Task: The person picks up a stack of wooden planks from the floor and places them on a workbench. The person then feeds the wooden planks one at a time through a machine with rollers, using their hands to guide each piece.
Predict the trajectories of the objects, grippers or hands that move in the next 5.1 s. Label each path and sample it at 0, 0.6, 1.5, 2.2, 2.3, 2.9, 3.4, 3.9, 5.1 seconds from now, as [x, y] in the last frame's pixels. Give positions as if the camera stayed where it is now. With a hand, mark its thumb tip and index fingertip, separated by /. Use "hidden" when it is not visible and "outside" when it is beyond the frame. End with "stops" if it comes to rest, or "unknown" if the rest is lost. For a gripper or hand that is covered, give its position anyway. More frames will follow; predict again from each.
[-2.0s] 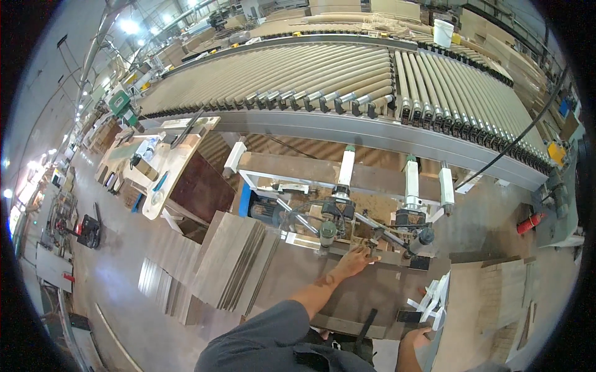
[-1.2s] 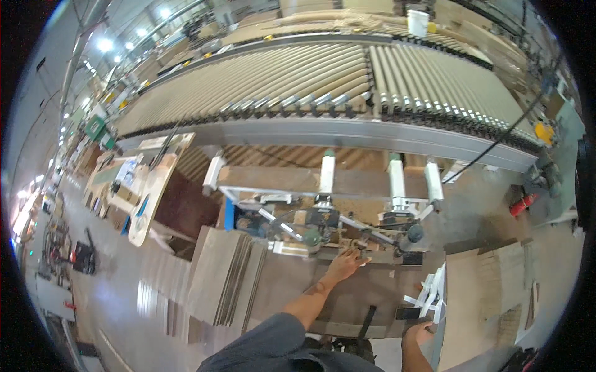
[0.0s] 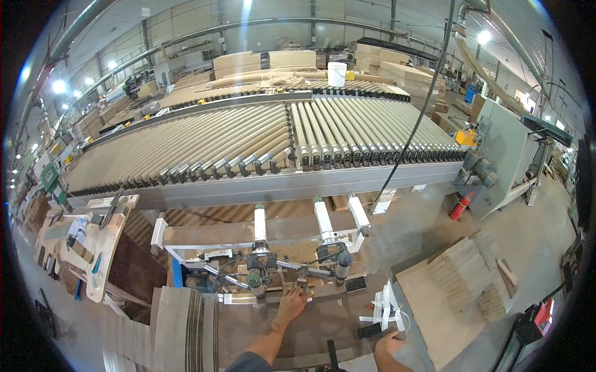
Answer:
thin grey wooden plank: [306, 292] [306, 304] [209, 333] stops
thin grey wooden plank: [312, 361] [312, 361] [312, 361] [310, 364] [305, 364] [302, 301] [301, 293] [305, 296] [307, 294]
left hand: [307, 300]/[313, 292] [303, 312]/[309, 302] [222, 347]/[210, 337] outside/[310, 359] outside/[307, 360] [294, 309]/[303, 299] [295, 299]/[305, 295] [301, 300]/[311, 295] [306, 299]/[314, 292]

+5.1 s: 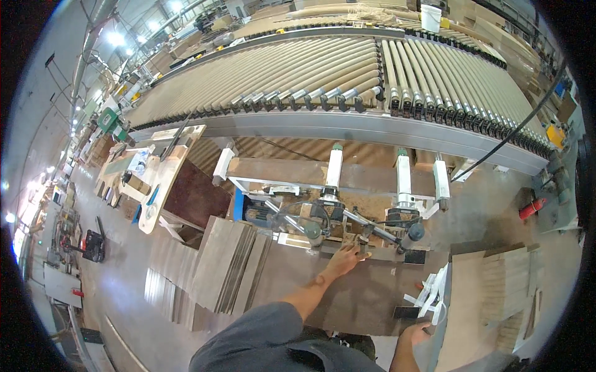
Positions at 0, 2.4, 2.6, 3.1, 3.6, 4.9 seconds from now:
thin grey wooden plank: [362, 251] [339, 277] [315, 286] [255, 275] [255, 264] hidden
left hand: [359, 259]/[369, 253] [331, 288]/[334, 275] [306, 300]/[308, 285] [261, 294]/[254, 282] [269, 276]/[270, 268] [415, 347]/[421, 347]
right hand: [430, 320]/[429, 332] [423, 317]/[423, 325] [423, 319]/[424, 324] [411, 366]/[407, 366] [376, 357]/[378, 357] outside

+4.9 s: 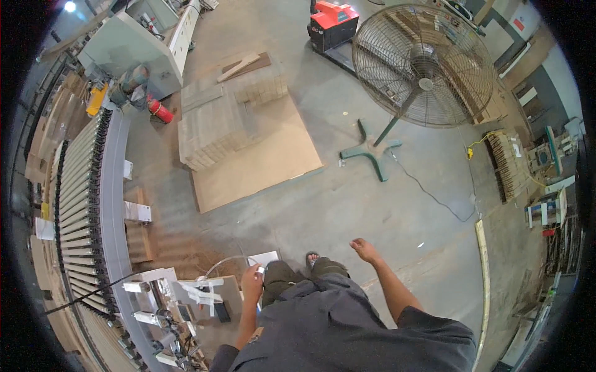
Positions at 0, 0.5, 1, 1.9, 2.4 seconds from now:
stack of grey wooden planks: [248, 119] [248, 119] [248, 119] [256, 130] [261, 136]
left hand: [260, 274]/[260, 265] [247, 234]/[246, 231] [250, 179]/[250, 177] [259, 131]/[258, 139] [269, 145]/[259, 148]
right hand: [350, 243]/[353, 242] [315, 201]/[319, 202] [292, 109]/[294, 113] [269, 126]/[277, 131] [261, 130]/[267, 135]

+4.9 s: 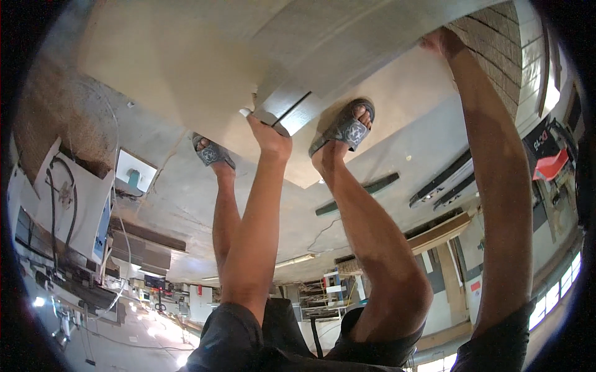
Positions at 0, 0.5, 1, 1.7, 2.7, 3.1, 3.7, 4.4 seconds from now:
stack of grey wooden planks: [340, 65] [298, 121] [297, 99] [315, 75] [262, 231] [196, 336] [158, 351] [111, 332]
left hand: [226, 119]/[244, 99] [219, 144]/[234, 127] [218, 129]/[232, 110] [233, 118]/[249, 98] [198, 256]/[210, 239] [186, 331]/[186, 317] [169, 350]/[164, 342] [108, 325]/[107, 318]
right hand: [387, 24]/[382, 22] [390, 63]/[376, 61] [382, 31]/[370, 30] [397, 16]/[385, 12] [381, 168]/[358, 159] [201, 342]/[206, 311] [125, 343]/[133, 331] [98, 328]/[102, 321]

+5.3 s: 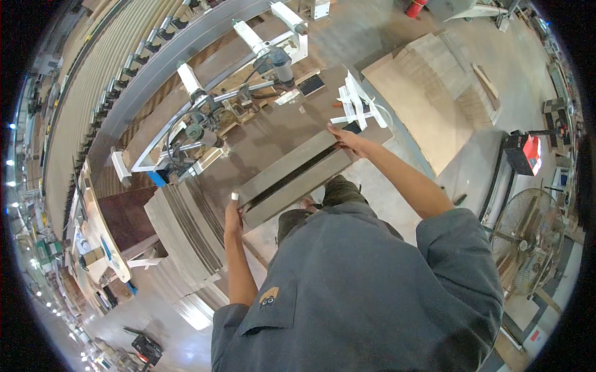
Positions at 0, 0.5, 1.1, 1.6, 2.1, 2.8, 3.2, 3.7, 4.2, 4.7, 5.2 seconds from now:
thin grey wooden plank: [284, 165] [281, 163] [261, 129] [261, 117] [267, 113] [261, 115] [262, 114] [255, 118] [262, 116] [261, 117] [259, 129]
left hand: [234, 197]/[241, 200] [271, 187]/[259, 166] [249, 149]/[253, 132] [251, 137]/[261, 124] [256, 134]/[266, 123] [258, 132]/[269, 121] [257, 131]/[268, 121] [254, 132]/[266, 122] [257, 133]/[261, 120] [258, 133]/[255, 117] [258, 142]/[258, 123]
right hand: [325, 127]/[324, 138] [363, 131]/[376, 127] [358, 133]/[381, 128] stops

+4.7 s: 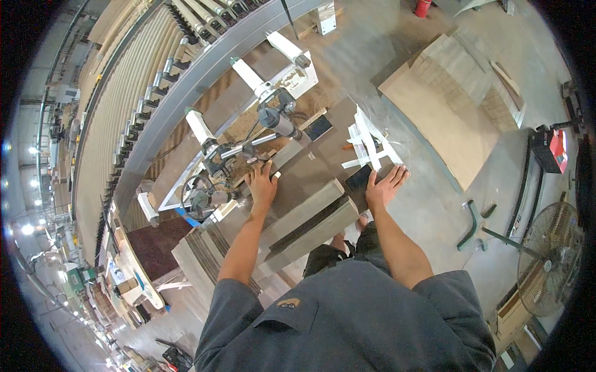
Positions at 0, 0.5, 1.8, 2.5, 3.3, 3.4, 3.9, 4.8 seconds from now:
thin grey wooden plank: [274, 164] [273, 175] [221, 268] hidden hidden hidden hidden hidden
thin grey wooden plank: [298, 214] [298, 214] [295, 217] [271, 179] [282, 163] [279, 162] stops
left hand: [273, 177]/[269, 161] [274, 185]/[272, 167] [284, 232]/[281, 219] [269, 196]/[267, 177] [278, 173]/[283, 164] stops

